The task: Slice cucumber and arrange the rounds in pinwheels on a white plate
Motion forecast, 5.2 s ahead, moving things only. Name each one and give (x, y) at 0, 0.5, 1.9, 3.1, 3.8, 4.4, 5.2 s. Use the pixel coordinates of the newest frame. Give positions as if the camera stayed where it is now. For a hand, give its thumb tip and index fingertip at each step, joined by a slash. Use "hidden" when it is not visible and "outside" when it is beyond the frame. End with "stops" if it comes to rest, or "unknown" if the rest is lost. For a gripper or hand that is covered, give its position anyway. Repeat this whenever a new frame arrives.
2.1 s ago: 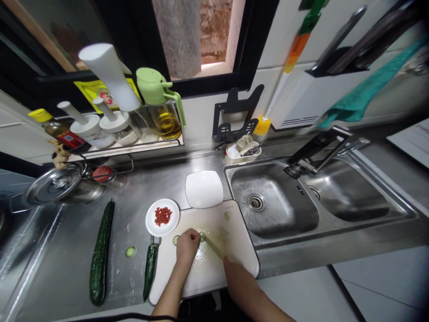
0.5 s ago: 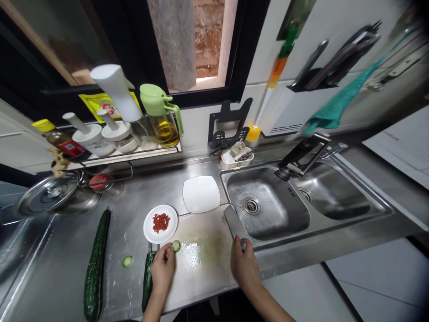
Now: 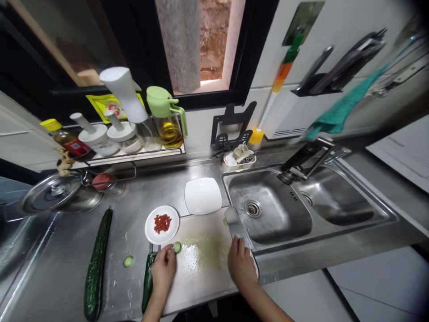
white square plate: (203, 196) (203, 196) (208, 237) stops
thin cucumber slice: (177, 247) (177, 247) (177, 247) (177, 247) (190, 242) (206, 236) (205, 221)
left hand: (172, 251)/(172, 246) (183, 235)/(180, 228) (193, 257)/(190, 254) (172, 249)/(172, 245) (189, 243)/(189, 245) (204, 230)/(206, 237) (202, 215)/(202, 216)
right hand: (239, 254)/(236, 237) (234, 236)/(230, 232) (233, 244)/(227, 235) (233, 248)/(231, 236) (220, 244)/(213, 235) (211, 237)/(210, 241) (212, 223)/(210, 224)

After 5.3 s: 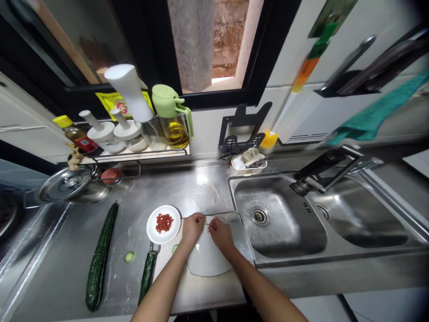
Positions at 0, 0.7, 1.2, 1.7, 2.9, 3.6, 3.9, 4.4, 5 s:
thin cucumber slice: (175, 249) (175, 249) (175, 249) hidden (189, 244) (206, 244) (208, 240) (207, 226) (207, 224)
left hand: (203, 219)/(205, 219) (202, 221)/(205, 220) (202, 229)/(206, 220) (176, 245)/(178, 244) (187, 246)/(185, 247) (203, 236)/(206, 245) (206, 238)/(206, 234) (201, 230)/(202, 229) (200, 227)/(202, 226)
right hand: (214, 227)/(211, 228) (212, 228)/(208, 229) (214, 235)/(208, 228) (218, 243)/(212, 242) (211, 246)/(206, 245) (208, 244)/(208, 246) (212, 240)/(210, 243) (213, 223)/(212, 225) (211, 219)/(210, 222)

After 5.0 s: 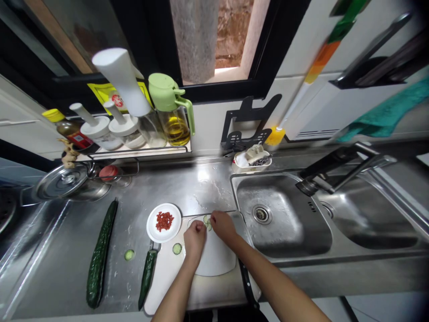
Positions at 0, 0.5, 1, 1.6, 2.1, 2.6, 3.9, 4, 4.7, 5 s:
thin cucumber slice: (177, 249) (177, 249) (177, 249) (177, 249) (177, 248) (177, 249) (183, 251) (191, 254) (217, 254) (225, 246)
left hand: (201, 226)/(204, 226) (202, 227)/(203, 223) (202, 227)/(206, 228) (176, 249)/(174, 241) (173, 253)/(173, 245) (173, 252)/(174, 247) (182, 253)/(180, 255) (189, 256)/(185, 257) (216, 249)/(213, 245) (221, 247)/(219, 246)
right hand: (213, 218)/(212, 221) (212, 219)/(212, 220) (214, 220)/(212, 222) (221, 245)/(217, 244) (219, 258)/(215, 260) (219, 258)/(214, 261) (212, 258)/(208, 258) (209, 257)/(204, 253) (222, 255)/(220, 256) (233, 245)/(231, 245)

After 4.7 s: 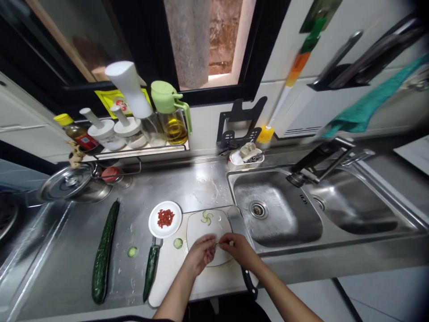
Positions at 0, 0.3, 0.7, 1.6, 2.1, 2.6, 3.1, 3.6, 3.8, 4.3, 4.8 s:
thin cucumber slice: (217, 243) (224, 237) (225, 233) stops
thin cucumber slice: (178, 242) (178, 242) (178, 242) (178, 242) (178, 242) (178, 242) (178, 242) (179, 242) (189, 243) (214, 247) (222, 243)
left hand: (216, 239)/(213, 237) (220, 237)/(218, 237) (220, 235)/(222, 237) (220, 237)/(224, 236) (219, 236)/(223, 236) (218, 237)/(222, 235) (174, 243)/(171, 239) (177, 243)/(176, 244) (187, 243)/(185, 246) (213, 241)/(211, 248) (221, 238)/(218, 235)
right hand: (221, 243)/(219, 245) (231, 235)/(229, 236) (231, 229)/(229, 232) (234, 245)/(227, 234) (233, 244)/(227, 233) (232, 244)/(227, 232) (228, 247)/(223, 238) (225, 249)/(221, 245) (220, 249)/(215, 247) (219, 247)/(217, 250) (229, 247)/(226, 247)

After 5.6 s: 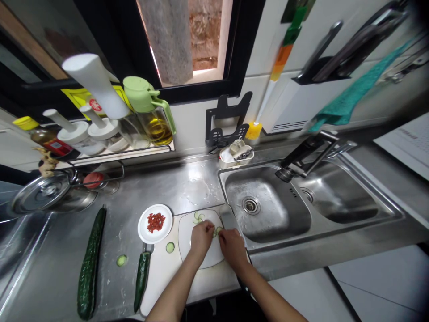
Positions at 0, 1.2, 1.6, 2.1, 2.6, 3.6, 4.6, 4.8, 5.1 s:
thin cucumber slice: (170, 247) (170, 247) (170, 247) (170, 247) (169, 246) (197, 252) (203, 255) stops
left hand: (212, 228)/(215, 228) (211, 227)/(214, 229) (180, 242)/(180, 237) (165, 251)/(166, 244) (163, 249)/(165, 247) (196, 249)/(196, 252) (199, 250)/(202, 252) stops
right hand: (222, 235)/(219, 238) (221, 236)/(220, 238) (221, 247)/(218, 248) (215, 253)/(213, 256) (214, 254)/(212, 258) (204, 250)/(202, 253) (212, 256)/(209, 259) stops

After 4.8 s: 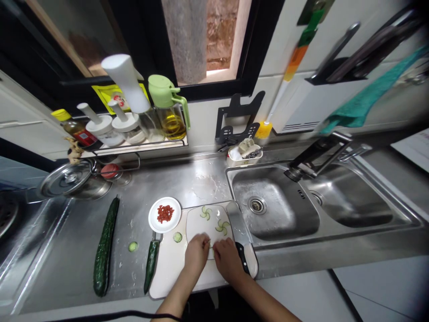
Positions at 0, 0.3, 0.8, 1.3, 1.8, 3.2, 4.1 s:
thin cucumber slice: (178, 237) (178, 237) (178, 237) (178, 237) (178, 237) (211, 240) (211, 247)
left hand: (206, 242)/(210, 242) (207, 243)/(210, 244) (206, 242)/(209, 245) (187, 236)/(189, 232) (174, 239)/(174, 237) (208, 240)/(208, 238) (205, 248)/(208, 252)
right hand: (218, 248)/(215, 252) (217, 249)/(215, 253) (217, 250)/(215, 253) (219, 251)/(216, 254) (220, 252)/(217, 254) (214, 242)/(212, 243) (214, 241)/(212, 244)

